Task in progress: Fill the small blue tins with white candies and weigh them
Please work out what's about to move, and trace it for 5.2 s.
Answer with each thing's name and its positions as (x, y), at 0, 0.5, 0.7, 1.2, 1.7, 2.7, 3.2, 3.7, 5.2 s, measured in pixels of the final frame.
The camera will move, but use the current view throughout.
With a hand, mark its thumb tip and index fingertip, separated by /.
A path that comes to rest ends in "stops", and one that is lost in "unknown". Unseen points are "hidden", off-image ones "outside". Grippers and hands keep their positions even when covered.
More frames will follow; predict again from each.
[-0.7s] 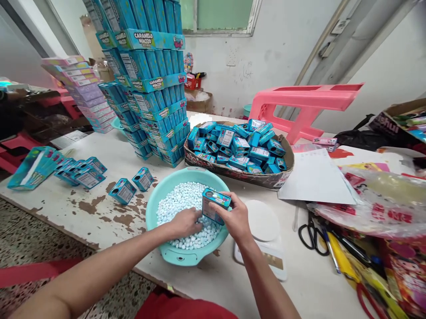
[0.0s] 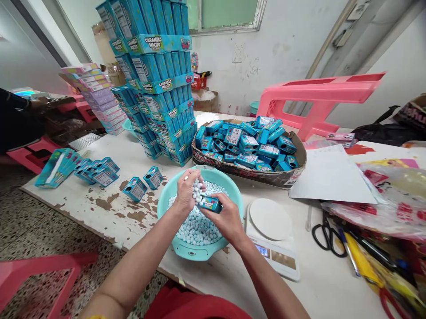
small blue candy tin: (210, 205) (213, 202) (210, 203) (213, 204) (213, 204) (277, 207) (274, 210) stops
left hand: (200, 171)/(198, 176) (205, 170)/(203, 180) (209, 171)/(206, 181) (210, 169)/(207, 180) (211, 168)/(208, 180) (208, 140)/(202, 135) (206, 136)/(206, 132) (211, 134)/(204, 126) unknown
right hand: (204, 208)/(207, 199) (205, 206)/(209, 197) (204, 206)/(208, 197) (208, 207)/(210, 198) (208, 207)/(210, 197) (276, 205)/(283, 201) (286, 209)/(307, 202) (287, 216)/(302, 209) unknown

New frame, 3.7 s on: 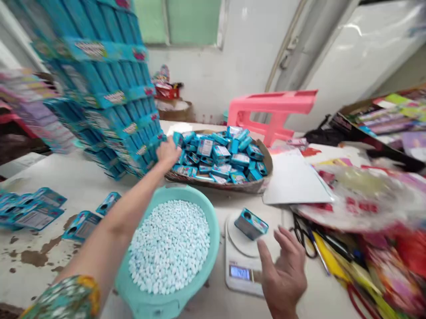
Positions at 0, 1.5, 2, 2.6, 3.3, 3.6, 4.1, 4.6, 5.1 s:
small blue candy tin: (177, 141) hidden hidden (183, 253) (174, 237) (177, 236) (182, 231) (180, 233) (196, 233)
handful of white candies: hidden hidden hidden (153, 231) (158, 221) (160, 222) (165, 220) (164, 222) hidden

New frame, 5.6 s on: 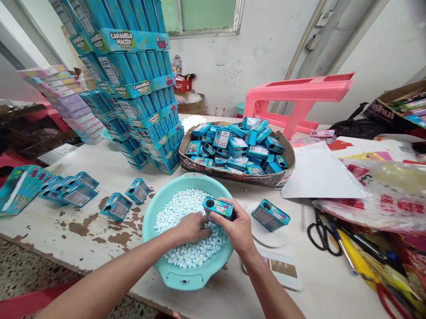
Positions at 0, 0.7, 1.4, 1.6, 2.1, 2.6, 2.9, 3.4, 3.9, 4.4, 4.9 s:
small blue candy tin: (270, 216) (270, 216) (270, 216) (270, 216) (270, 216) (270, 216) (270, 216) (270, 216) (270, 216) (271, 210) (209, 216)
small blue candy tin: (218, 210) (197, 218) (203, 216) (202, 217) (200, 221) (217, 229) (252, 254) (245, 286) (244, 291) stops
handful of white candies: hidden (185, 204) (193, 207) (195, 207) hidden hidden hidden (186, 221) (183, 219) (181, 216) hidden
right hand: (214, 213)/(219, 201) (194, 225)/(197, 211) (197, 221)/(200, 207) (197, 221)/(201, 207) (193, 230)/(200, 214) (216, 244)/(224, 223) (252, 272)/(258, 246) (245, 302)/(249, 279) (268, 299)/(270, 268) (270, 215)/(275, 207) (206, 226)/(209, 212)

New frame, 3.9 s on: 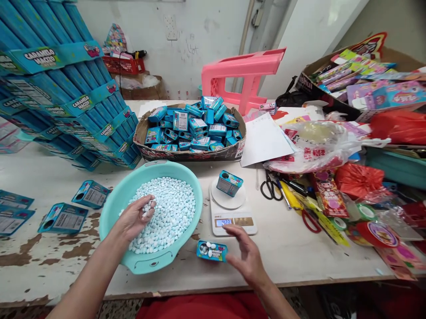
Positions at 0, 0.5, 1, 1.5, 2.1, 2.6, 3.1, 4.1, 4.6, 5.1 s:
small blue candy tin: (229, 183) (226, 178) (169, 199) (170, 199) (228, 187) stops
right hand: (225, 249)/(227, 225) (222, 182)/(227, 174) (162, 208)/(165, 195) (165, 206)/(167, 194) (228, 189)/(232, 181) (256, 200)/(259, 194) (257, 210)/(258, 205) (257, 204)/(255, 200) (266, 205)/(263, 202) (264, 204)/(262, 201)

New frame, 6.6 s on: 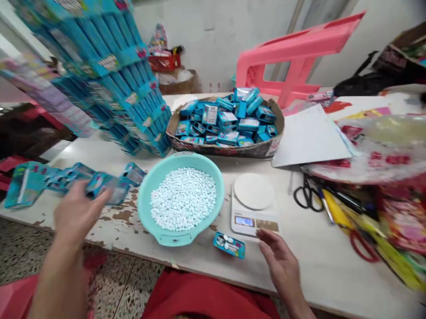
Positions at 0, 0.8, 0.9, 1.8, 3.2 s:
small blue candy tin: (106, 188) (107, 213) stops
small blue candy tin: (229, 245) (230, 247) (229, 244) (259, 188) (258, 187)
left hand: (117, 188)/(102, 184) (191, 222)/(194, 210) (197, 220)/(201, 210) stops
right hand: (261, 245)/(261, 233) (234, 257)/(242, 236) (235, 256)/(238, 238) (274, 198)/(282, 186) (261, 185)/(259, 181)

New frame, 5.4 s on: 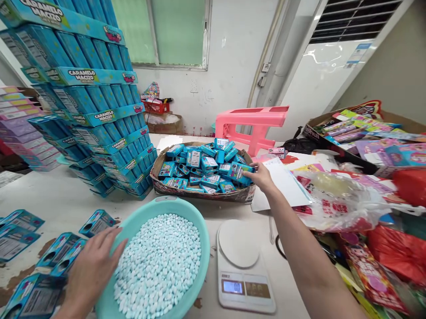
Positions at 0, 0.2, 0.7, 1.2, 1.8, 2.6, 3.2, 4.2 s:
small blue candy tin: (242, 174) (254, 193) outside outside (225, 297) (172, 258) (172, 256) (186, 241)
handful of white candies: hidden hidden hidden (164, 271) (152, 248) (157, 240) (154, 244) hidden
left hand: (126, 241)/(124, 230) (149, 247)/(147, 232) (172, 278)/(162, 256) (177, 251)/(174, 247) (154, 230)/(156, 235) (160, 215)/(161, 220) (157, 217)/(160, 221) unknown
right hand: (242, 171)/(248, 166) (262, 199)/(258, 186) outside/(235, 297) outside (230, 285)/(219, 271) (164, 271)/(173, 251) (164, 269)/(174, 250) (185, 245)/(194, 228)

